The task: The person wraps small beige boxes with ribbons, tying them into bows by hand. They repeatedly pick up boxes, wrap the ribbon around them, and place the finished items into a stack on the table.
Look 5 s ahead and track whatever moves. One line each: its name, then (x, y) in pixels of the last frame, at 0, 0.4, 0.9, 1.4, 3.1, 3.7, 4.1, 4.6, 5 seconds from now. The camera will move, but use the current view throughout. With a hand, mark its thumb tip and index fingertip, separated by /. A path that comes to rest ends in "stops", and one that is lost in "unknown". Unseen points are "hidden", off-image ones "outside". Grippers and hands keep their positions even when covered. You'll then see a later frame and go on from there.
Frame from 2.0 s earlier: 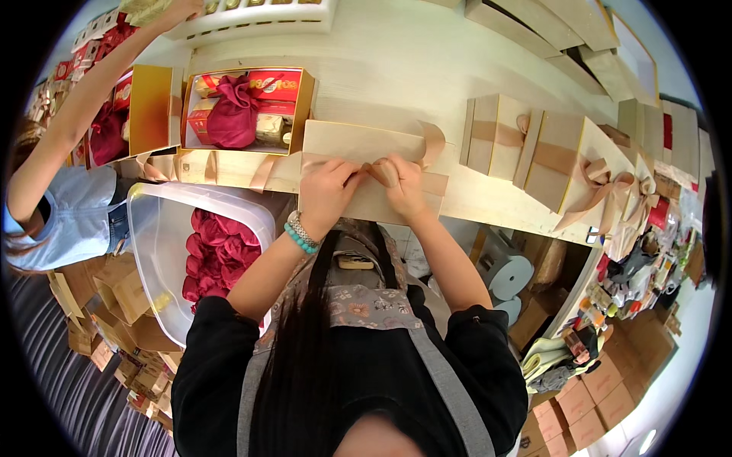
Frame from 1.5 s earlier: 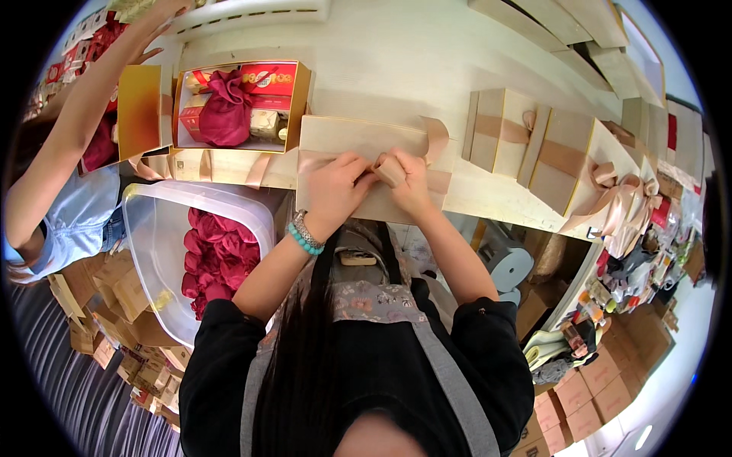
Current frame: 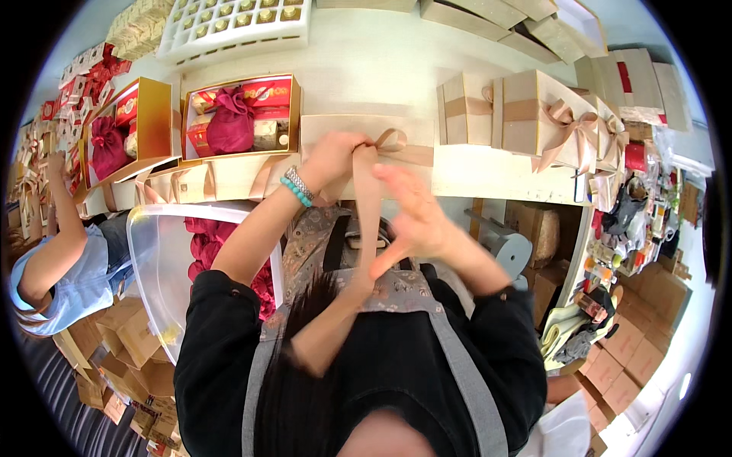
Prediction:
beige gift box: (366, 154) (366, 154) (366, 154) (366, 154) (361, 157) (384, 152) (559, 82) (587, 122) (588, 105)
tan satin ribbon: (373, 149) (369, 151) (369, 152) (371, 148) (362, 150) (374, 140) (581, 71) (624, 111) (621, 99)
gold box base filled with red gifts: (240, 117) (240, 117) (240, 117) (240, 117) (240, 117) (240, 117) (240, 117) (240, 117) (266, 128)
tan satin ribbon: (265, 175) (265, 175) (265, 175) (265, 175) (265, 175) (265, 175) (265, 175) (265, 175) (208, 171)
left hand: (365, 151)/(372, 145) (359, 151)/(370, 141) (361, 156)/(356, 137) (362, 152)/(360, 141) (316, 151)/(310, 149) (280, 172)/(310, 164) (522, 102)/(490, 81) (520, 156)/(503, 113) (325, 170)/(326, 162)
right hand: (368, 250)/(366, 211) (361, 183)/(364, 181) (373, 150)/(374, 137) (372, 143)/(379, 134) (416, 148)/(422, 146) (478, 198)/(486, 164) (629, 155)/(621, 149) (635, 165)/(631, 163) outside

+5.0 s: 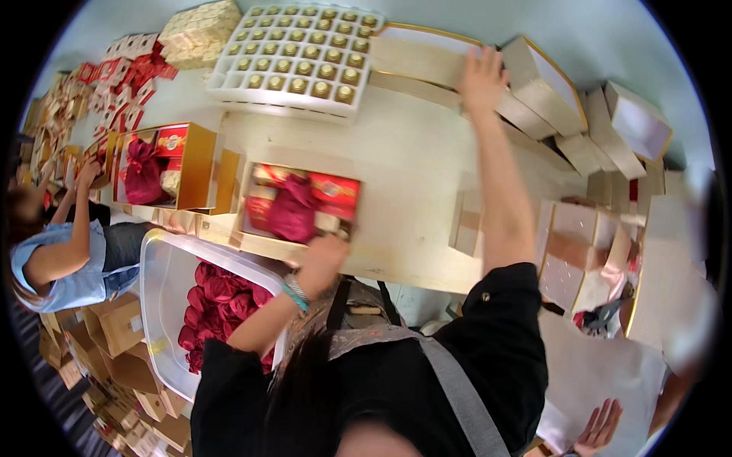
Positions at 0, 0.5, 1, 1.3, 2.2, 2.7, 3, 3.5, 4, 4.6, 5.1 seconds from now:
gold box base filled with red gifts: (300, 206) hidden hidden hidden (335, 266) hidden hidden hidden hidden hidden hidden
beige box lid with gold rim: (426, 55) (373, 207) (333, 208) (331, 230) (345, 225) (353, 221) (358, 220) (366, 279) (360, 262) stops
tan satin ribbon: (238, 228) hidden hidden hidden hidden (443, 241) (467, 276) (473, 432) (431, 236) (386, 293) (354, 251)
left hand: (344, 255)/(346, 248) (262, 222)/(254, 175) (260, 208)/(274, 209) (265, 236)/(270, 226) (285, 210)/(288, 209) (294, 236)/(287, 231) (219, 245)/(203, 241) (76, 238)/(89, 206) (469, 221)/(454, 154) (370, 230)/(389, 227) (242, 285)/(242, 286)
right hand: (469, 76)/(475, 58) (468, 163)/(454, 161) (384, 191)/(402, 175) (382, 208)/(406, 187) (384, 250)/(391, 238) (461, 260)/(465, 263) (496, 303)/(503, 303) (608, 326)/(619, 327) (474, 79)/(477, 73) (476, 295)/(465, 284) (481, 208)/(480, 203)

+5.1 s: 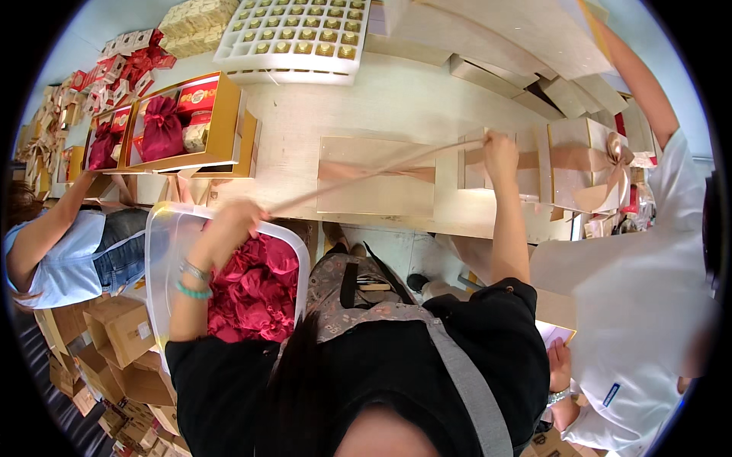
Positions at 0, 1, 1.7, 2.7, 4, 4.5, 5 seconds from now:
tan satin ribbon: (377, 171) (353, 175) (338, 181) (340, 180) (368, 176) stops
left hand: (260, 230)/(261, 230) (312, 201)/(316, 200) (315, 202)/(317, 212) (339, 237)/(342, 234) (357, 190)/(358, 181) (360, 177)/(366, 172) (356, 179)/(363, 172)
right hand: (485, 138)/(482, 135) (379, 154)/(373, 147) (346, 183)/(348, 183) (339, 201)/(354, 192) (362, 113)/(366, 123) (370, 212)/(373, 213) (380, 204)/(381, 192)

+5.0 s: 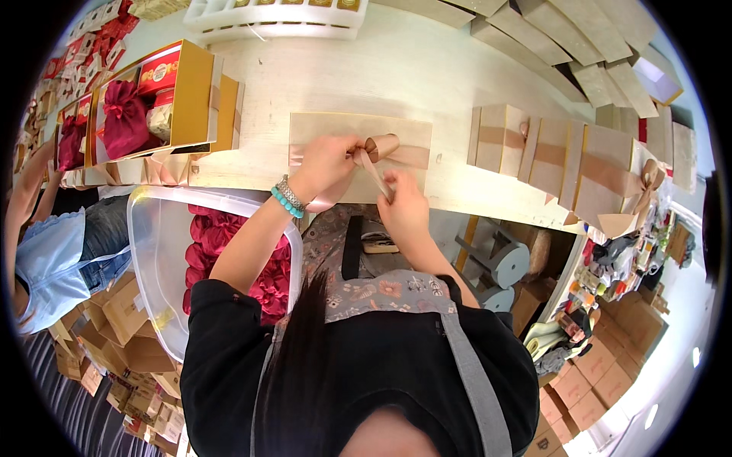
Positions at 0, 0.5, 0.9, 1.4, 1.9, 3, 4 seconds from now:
left hand: (357, 155)/(365, 146) (360, 156)/(367, 147) (358, 155)/(369, 149) (357, 157)/(367, 150) (356, 159)/(365, 154) (355, 159)/(353, 134) (342, 135)/(334, 134)
right hand: (383, 188)/(386, 173) (392, 238)/(391, 212) (368, 182)/(383, 175) (386, 164)/(383, 156) (436, 230)/(437, 216) (363, 149)/(371, 148) (399, 142)/(406, 151)

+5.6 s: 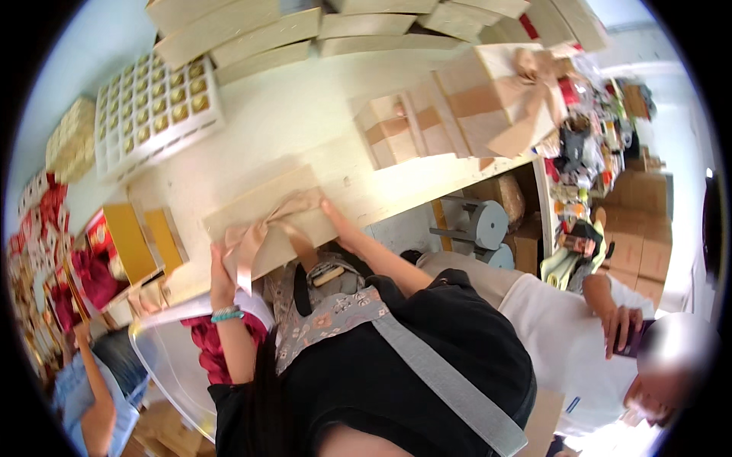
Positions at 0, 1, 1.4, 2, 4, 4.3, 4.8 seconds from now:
beige box lid with gold rim: (271, 223) (545, 54) (565, 78) stops
tan satin ribbon: (265, 223) (580, 42) (586, 68) stops
gold box base filled with red gifts: (112, 254) (112, 254) (130, 237) (285, 203) hidden hidden hidden
beige box lid with gold rim: (206, 14) (206, 14) (206, 14) (228, 11) (301, 196) (294, 199) (300, 210)
tan satin ribbon: hidden hidden (135, 307) (181, 253) (201, 233) (199, 229) (298, 214)
left hand: (214, 248)/(226, 239) (513, 119)/(458, 34) (172, 265)/(168, 261) (337, 244)/(335, 241) (218, 224)/(229, 228) (207, 217)/(213, 219) (103, 260)/(104, 240)
right hand: (319, 203)/(317, 194) (605, 104)/(588, 92) (594, 171)/(612, 147) (264, 52)/(273, 33) (279, 263)/(266, 253) (293, 253)/(277, 246) (451, 200)/(451, 195)

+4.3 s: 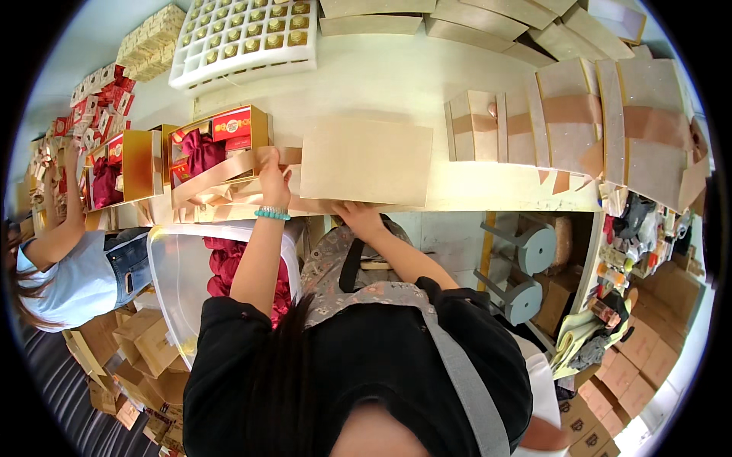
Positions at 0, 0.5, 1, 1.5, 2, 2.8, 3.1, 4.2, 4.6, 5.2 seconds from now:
beige box lid with gold rim: (366, 161) (383, 164) (387, 191) (387, 191) (353, 186) (364, 161) stops
tan satin ribbon: (263, 158) (380, 166) (267, 173) (593, 102) (394, 120) (356, 150) (359, 153) (354, 170) (353, 166) (370, 164)
left hand: (275, 149)/(280, 153) (155, 151)/(163, 134) (120, 94)/(139, 66) (512, 128)/(499, 84) (379, 97)/(392, 88) (315, 186)/(308, 165) (315, 176)/(303, 164) (314, 210)/(304, 222) (328, 209)/(328, 213) (362, 179)/(360, 166)
right hand: (348, 212)/(335, 200) (522, 212)/(522, 206) (585, 209)/(577, 208) unknown

